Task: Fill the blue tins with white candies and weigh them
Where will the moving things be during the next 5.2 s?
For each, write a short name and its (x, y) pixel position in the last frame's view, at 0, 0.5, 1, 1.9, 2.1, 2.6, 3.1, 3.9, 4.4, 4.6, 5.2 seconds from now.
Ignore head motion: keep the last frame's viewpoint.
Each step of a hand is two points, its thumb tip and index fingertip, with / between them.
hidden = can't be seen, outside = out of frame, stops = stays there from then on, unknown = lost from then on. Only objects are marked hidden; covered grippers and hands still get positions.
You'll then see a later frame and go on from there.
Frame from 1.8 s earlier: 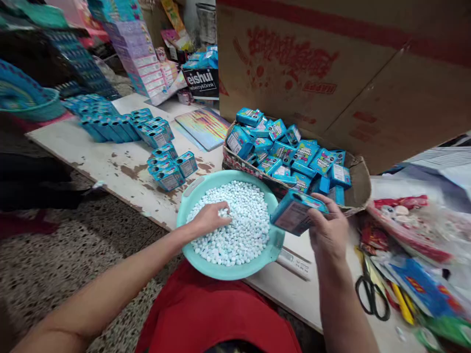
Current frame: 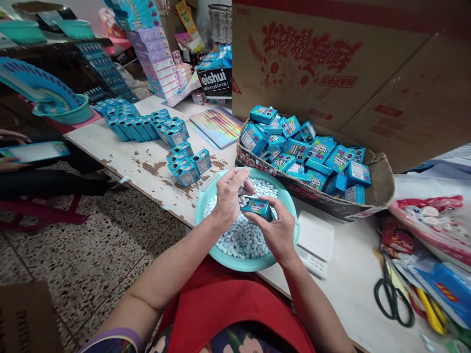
blue candy tin: (257, 209) (258, 210) (296, 218) (267, 214) (262, 213) (264, 212) (266, 211) (264, 210) (338, 234) (326, 232) (325, 233)
handful of white candies: (243, 196) hidden hidden (250, 194) (250, 194) (254, 193) (256, 192) hidden hidden hidden hidden
left hand: (249, 169)/(249, 179) (256, 173)/(256, 181) (267, 192)/(269, 188) (256, 171)/(252, 181) (256, 171)/(253, 181) (260, 168)/(254, 174) (260, 166)/(256, 183) (267, 165)/(256, 181) (233, 220)/(236, 206) (230, 225)/(236, 221) (238, 227)/(236, 221)
right hand: (248, 212)/(259, 199) (249, 213)/(261, 200) (297, 219)/(312, 209) (261, 216)/(272, 204) (256, 216)/(267, 205) (257, 215)/(268, 203) (258, 214)/(270, 202) (257, 212)/(269, 200) (348, 236)/(361, 232) (333, 232)/(343, 230) (373, 258)/(373, 257)

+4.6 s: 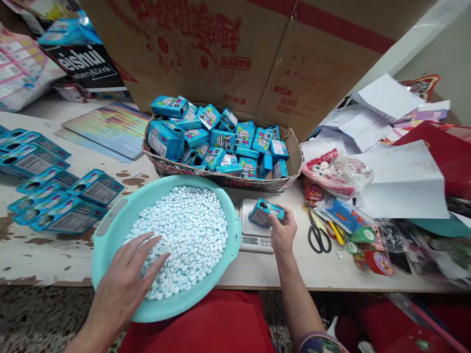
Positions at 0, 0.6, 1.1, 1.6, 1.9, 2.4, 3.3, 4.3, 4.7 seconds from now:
blue candy tin: (266, 214) (265, 214) (265, 214) (230, 226) (195, 237) (236, 226) (265, 211) (268, 208) (214, 219)
handful of white candies: hidden hidden (142, 249) (142, 240) (157, 243) hidden hidden hidden hidden
left hand: (157, 264)/(168, 252) (172, 258)/(171, 250) (147, 230)/(152, 238) (135, 199)/(143, 227) (143, 204)/(160, 231) (128, 217)/(145, 226) (159, 249)/(158, 245) (170, 247)/(170, 240) (165, 211)/(184, 208)
right hand: (269, 213)/(277, 206) (300, 221)/(300, 219) (297, 221)/(298, 216) (229, 239)/(238, 221) (188, 252)/(198, 234) (234, 234)/(242, 218) (307, 225)/(299, 217) (265, 214)/(272, 208) (216, 228)/(210, 213)

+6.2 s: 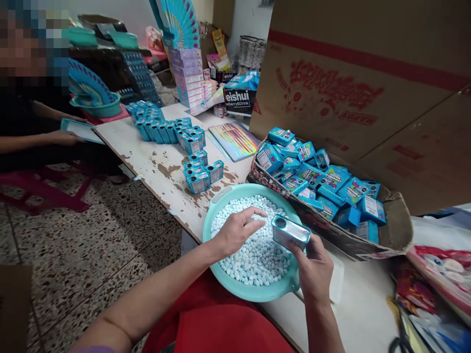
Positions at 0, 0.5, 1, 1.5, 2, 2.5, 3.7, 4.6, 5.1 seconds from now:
blue candy tin: (291, 233) (277, 231) (277, 234) (282, 236) (260, 215) (170, 170) (174, 170) stops
blue candy tin: (269, 159) (269, 159) (269, 159) (269, 159) (269, 159) (269, 159) (283, 161) (287, 233) (292, 234)
left hand: (265, 221)/(266, 220) (255, 212)/(254, 215) (245, 206)/(241, 210) (283, 228)/(277, 228) (250, 219)/(250, 217) (169, 171)/(164, 172) (237, 231)/(240, 220) (256, 253)/(246, 224) (264, 259)/(260, 242)
right hand: (288, 241)/(296, 232) (277, 240)/(282, 230) (278, 243)/(287, 232) (279, 244)/(287, 232) (286, 245)/(295, 231) (282, 243)/(285, 236) (300, 153)/(304, 152) (287, 241)/(293, 226) (296, 236)/(296, 224)

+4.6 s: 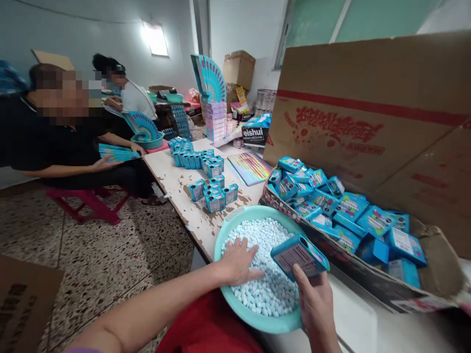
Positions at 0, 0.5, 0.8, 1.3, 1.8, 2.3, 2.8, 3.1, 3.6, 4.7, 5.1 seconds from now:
blue candy tin: (298, 258) (303, 258) (306, 267) (298, 266) (280, 262) (280, 262) (281, 262) (280, 262) (283, 257) stops
handful of white candies: hidden hidden (257, 249) (254, 240) (271, 233) (269, 236) (268, 237) (268, 237) (269, 233) (269, 235) hidden
left hand: (265, 277)/(257, 246) (273, 286)/(270, 268) (269, 259)/(264, 255) (257, 221)/(261, 232) (276, 209)/(272, 220) (280, 214)/(273, 220) (277, 214)/(272, 222) (278, 214)/(273, 222) (280, 212)/(275, 219) (279, 212)/(276, 221) (285, 216)/(282, 225)
right hand: (296, 265)/(304, 252) (305, 258)/(307, 248) (312, 264)/(316, 256) (293, 267)/(307, 259) (270, 262)/(280, 253) (270, 261)/(279, 252) (270, 261)/(278, 252) (269, 262)/(278, 252) (271, 258)/(281, 248) stops

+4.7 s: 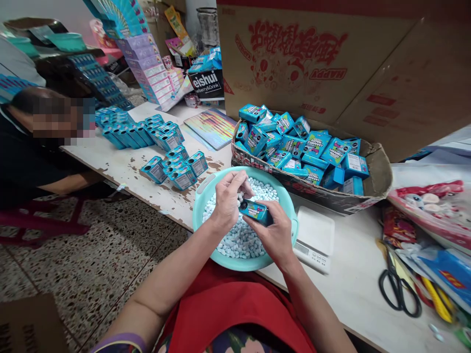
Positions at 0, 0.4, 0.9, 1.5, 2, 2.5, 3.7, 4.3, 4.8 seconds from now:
blue candy tin: (255, 212) (257, 212) (283, 213) (277, 213) (259, 211) (260, 213) (260, 210) (259, 208) (270, 209)
left hand: (246, 170)/(246, 180) (253, 173)/(253, 182) (257, 197)/(254, 190) (248, 200)/(242, 207) (244, 172)/(243, 178) (256, 171)/(250, 181) (255, 173)/(254, 185) (255, 176)/(257, 185) (237, 211)/(236, 211)
right hand: (246, 216)/(254, 204) (248, 215)/(255, 203) (277, 217)/(288, 205) (272, 218)/(281, 206) (252, 215)/(259, 205) (251, 216)/(259, 205) (252, 215)/(259, 202) (251, 214)/(259, 200) (269, 213)/(276, 200)

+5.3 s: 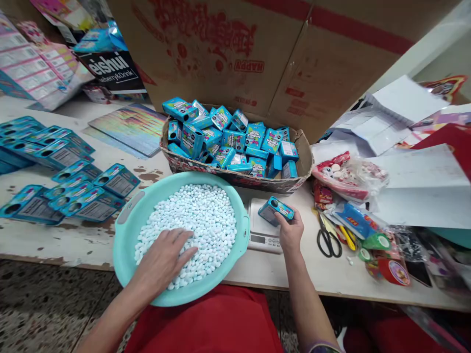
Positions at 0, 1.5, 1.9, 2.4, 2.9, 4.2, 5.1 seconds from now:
blue candy tin: (275, 212) (283, 211) (213, 232) (210, 234) (208, 233) (274, 211) (274, 211)
handful of white candies: hidden (169, 224) (182, 230) hidden hidden (177, 232) hidden
left hand: (193, 245)/(195, 236) (178, 200)/(177, 213) (181, 189)/(181, 207) (193, 194)/(194, 203) (188, 192)/(190, 201) (178, 224)/(180, 221) (193, 229)/(188, 228)
right hand: (277, 209)/(285, 204) (278, 218)/(289, 208) (204, 244)/(210, 226) (201, 244)/(207, 225) (200, 243)/(207, 226) (295, 218)/(301, 209) (297, 228)/(299, 224)

